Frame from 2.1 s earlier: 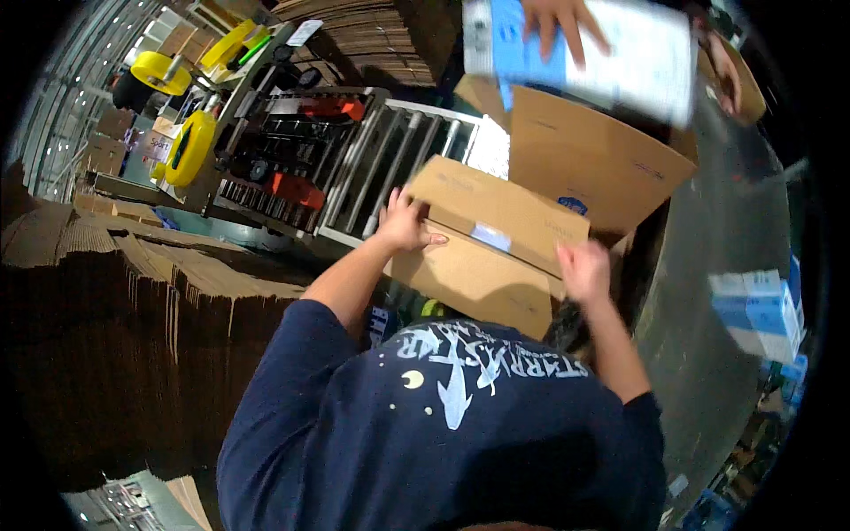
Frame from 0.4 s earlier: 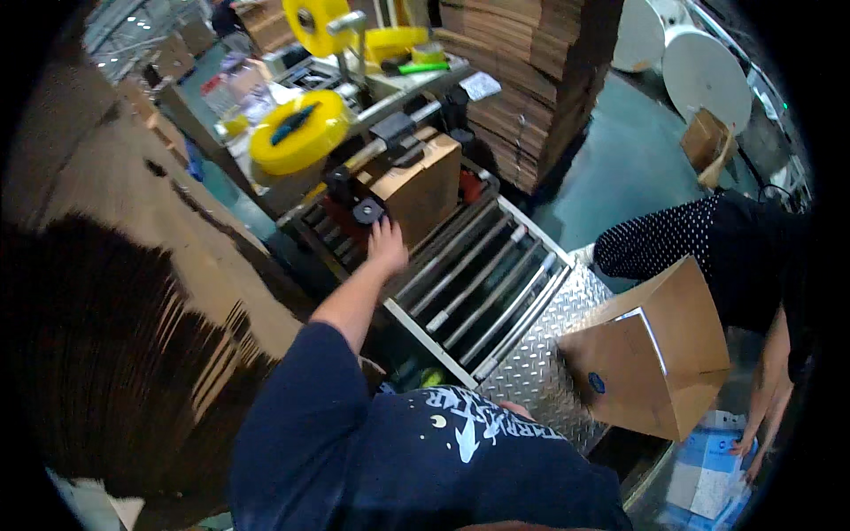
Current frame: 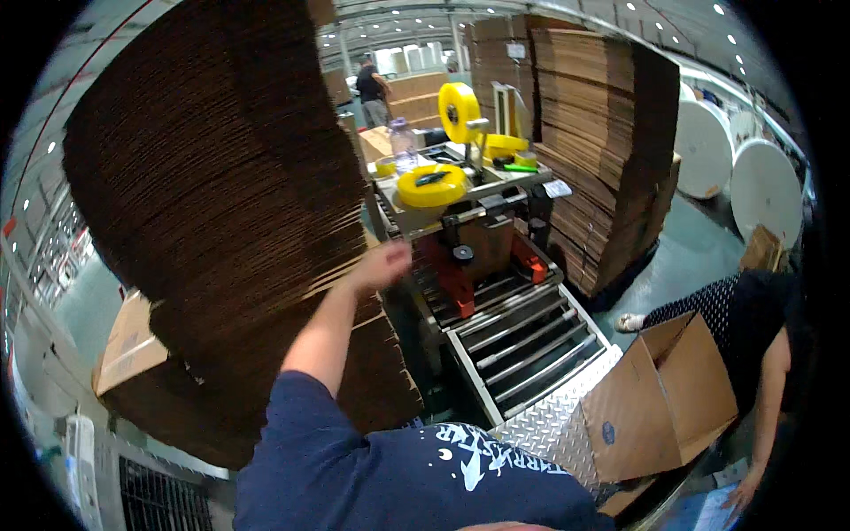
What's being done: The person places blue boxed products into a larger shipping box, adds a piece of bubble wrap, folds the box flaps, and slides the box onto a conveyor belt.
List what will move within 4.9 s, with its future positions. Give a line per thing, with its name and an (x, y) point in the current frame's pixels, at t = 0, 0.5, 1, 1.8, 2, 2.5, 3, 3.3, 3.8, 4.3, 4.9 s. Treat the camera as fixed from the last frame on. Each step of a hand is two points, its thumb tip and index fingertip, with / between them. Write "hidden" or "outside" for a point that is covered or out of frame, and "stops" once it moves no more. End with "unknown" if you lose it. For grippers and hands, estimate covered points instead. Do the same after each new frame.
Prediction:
brown cardboard shipping box: hidden hidden hidden (692, 204) (650, 341) (615, 425) (648, 402) (638, 395) (638, 434) (623, 478) (647, 414)
left hand: (414, 264)/(416, 251) (112, 92)/(81, 99) (84, 95)/(76, 99) unknown

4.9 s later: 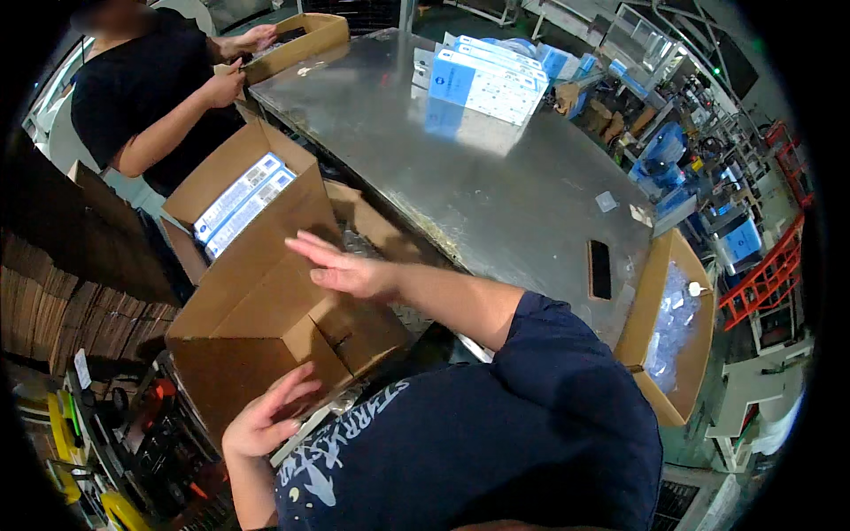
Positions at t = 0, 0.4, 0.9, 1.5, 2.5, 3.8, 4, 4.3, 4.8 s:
brown cardboard shipping box: (286, 325) (328, 325) (330, 308) (330, 313) (312, 328) (324, 331) stops
bunch of three blue and white product packs: (486, 80) (486, 80) (486, 80) (486, 80) (473, 95) (471, 141) (466, 128) (440, 122) (336, 319)
left hand: (286, 423)/(280, 372) (286, 403)/(250, 386) (316, 386)/(288, 367) (321, 382)/(312, 370) (315, 265)/(313, 259) (428, 167)/(411, 155) (422, 187)/(411, 165) (403, 199)/(394, 167) (318, 328)/(303, 304)
right hand: (317, 282)/(297, 248) (416, 296)/(405, 264) (426, 267)/(406, 247) (434, 264)/(414, 249) (527, 91)/(526, 93) (520, 163)/(511, 137) (523, 195)/(515, 160) (510, 185)/(506, 159) (427, 318)/(396, 299)

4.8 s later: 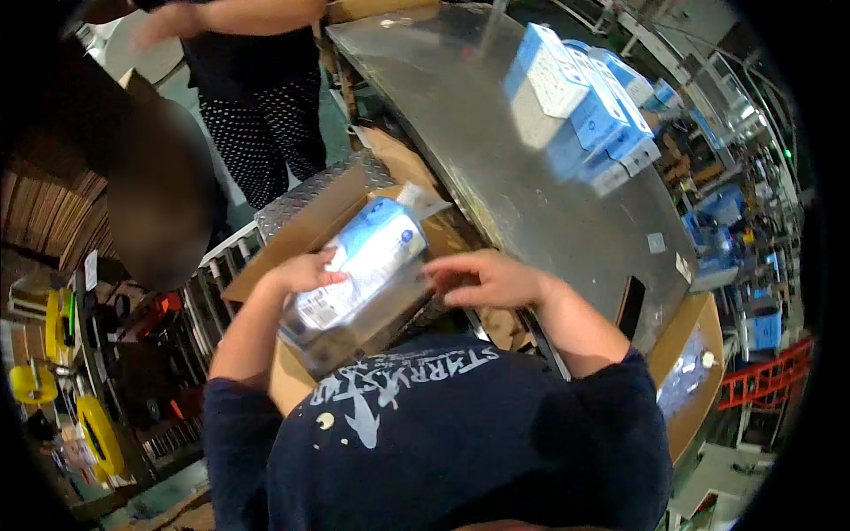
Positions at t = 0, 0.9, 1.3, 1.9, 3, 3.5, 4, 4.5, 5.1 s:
bunch of three blue and white product packs: (361, 279) (355, 290) (357, 299) (360, 291) (384, 299) stops
bunch of three blue and white product packs: (584, 96) (580, 89) (583, 100) (577, 126) (532, 107) (535, 102) (539, 105) (541, 120) (528, 175)
left hand: (341, 282)/(333, 254) (398, 292)/(398, 267) (372, 279)/(370, 266) (355, 283)/(349, 278) (469, 100)/(447, 73) (502, 103)/(465, 91) (491, 92)/(460, 84) (496, 98)/(478, 90) (476, 174)/(470, 155)
right hand: (451, 309)/(427, 280) (575, 103)/(577, 90) (575, 124)/(576, 119) (632, 126)/(639, 114) (546, 93)/(537, 79) (567, 129)/(562, 129) (561, 126)/(556, 122) (583, 125)/(588, 107) (591, 191)/(570, 195)

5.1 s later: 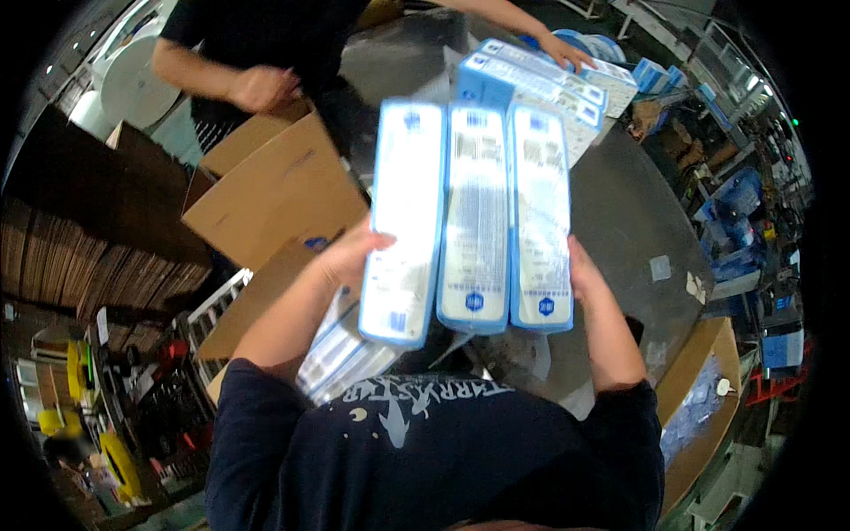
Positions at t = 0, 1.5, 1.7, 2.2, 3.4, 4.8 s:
brown cardboard shipping box: (312, 332) (312, 332) (318, 352) (341, 343) (321, 345) (180, 374)
bunch of three blue and white product packs: (471, 219) (316, 351) (316, 351) (307, 369) (260, 355) hidden
small piece of clear bubble wrap: hidden (471, 288) (313, 338) hidden hidden hidden
left hand: (393, 240)/(401, 206) (436, 266)/(452, 273) (319, 336)/(321, 335) (279, 345)/(264, 334) (273, 383)/(244, 360) (176, 398)/(157, 394)
right hand: (557, 224)/(537, 228) (494, 266)/(482, 256) (411, 313)/(400, 287) (395, 347)/(402, 313) (317, 308)/(312, 294) (168, 392)/(164, 387)

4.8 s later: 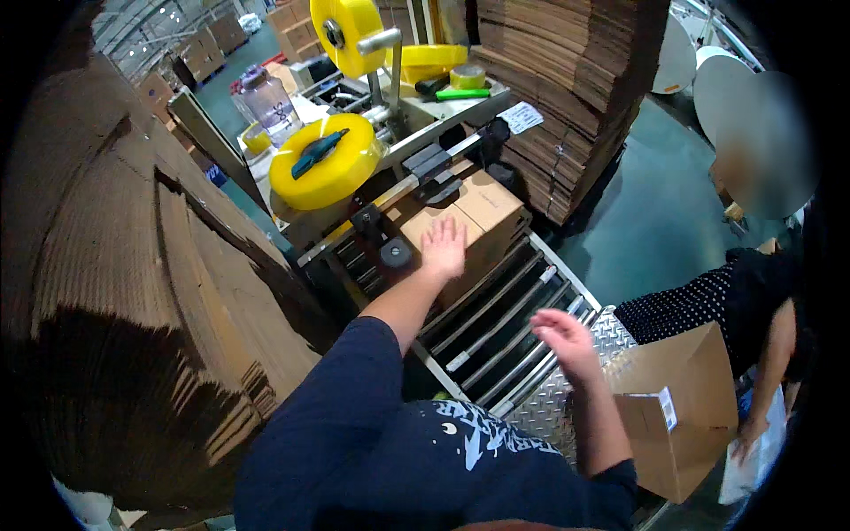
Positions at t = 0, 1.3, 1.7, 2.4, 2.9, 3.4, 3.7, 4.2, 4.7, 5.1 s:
brown cardboard shipping box: hidden hidden hidden hidden hidden outside (603, 491) (589, 487) (594, 459) (582, 476)
right hand: (543, 335)/(539, 315) outside/(712, 509) unknown

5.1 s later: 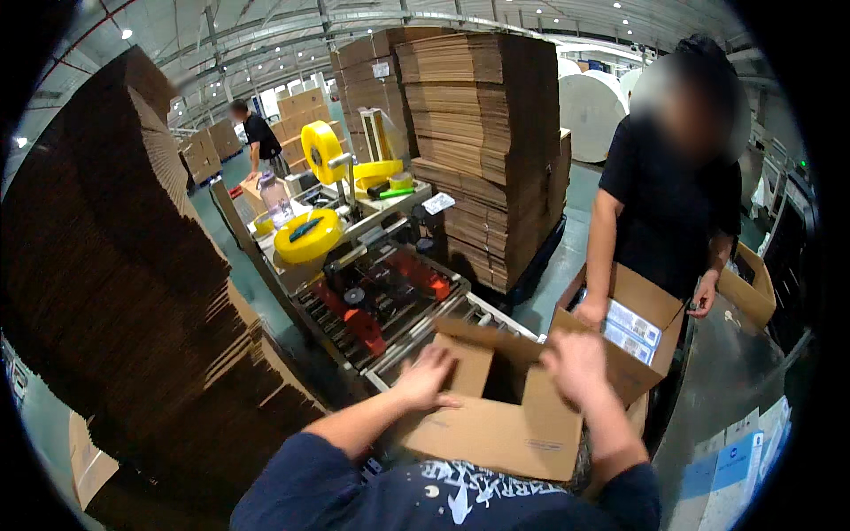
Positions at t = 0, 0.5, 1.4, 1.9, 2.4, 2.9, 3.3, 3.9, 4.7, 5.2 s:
brown cardboard shipping box: (494, 405) (544, 423) (496, 409) (565, 447) (550, 441) stops
bunch of three blue and white product packs: hidden (746, 474) (746, 474) hidden hidden (731, 487) (740, 482) (726, 494) (554, 459) (562, 462)
left hand: (450, 406)/(446, 364) (452, 418)/(453, 427) (421, 391)/(435, 371) (486, 444)/(500, 405) (483, 418)/(486, 415) (663, 448)/(667, 440) (717, 460)/(718, 444) (666, 485)/(684, 465) (558, 433)/(558, 415) (530, 468)/(544, 449)
right hand: (547, 366)/(556, 349) (649, 428)/(640, 422) (525, 470)/(566, 454) unknown

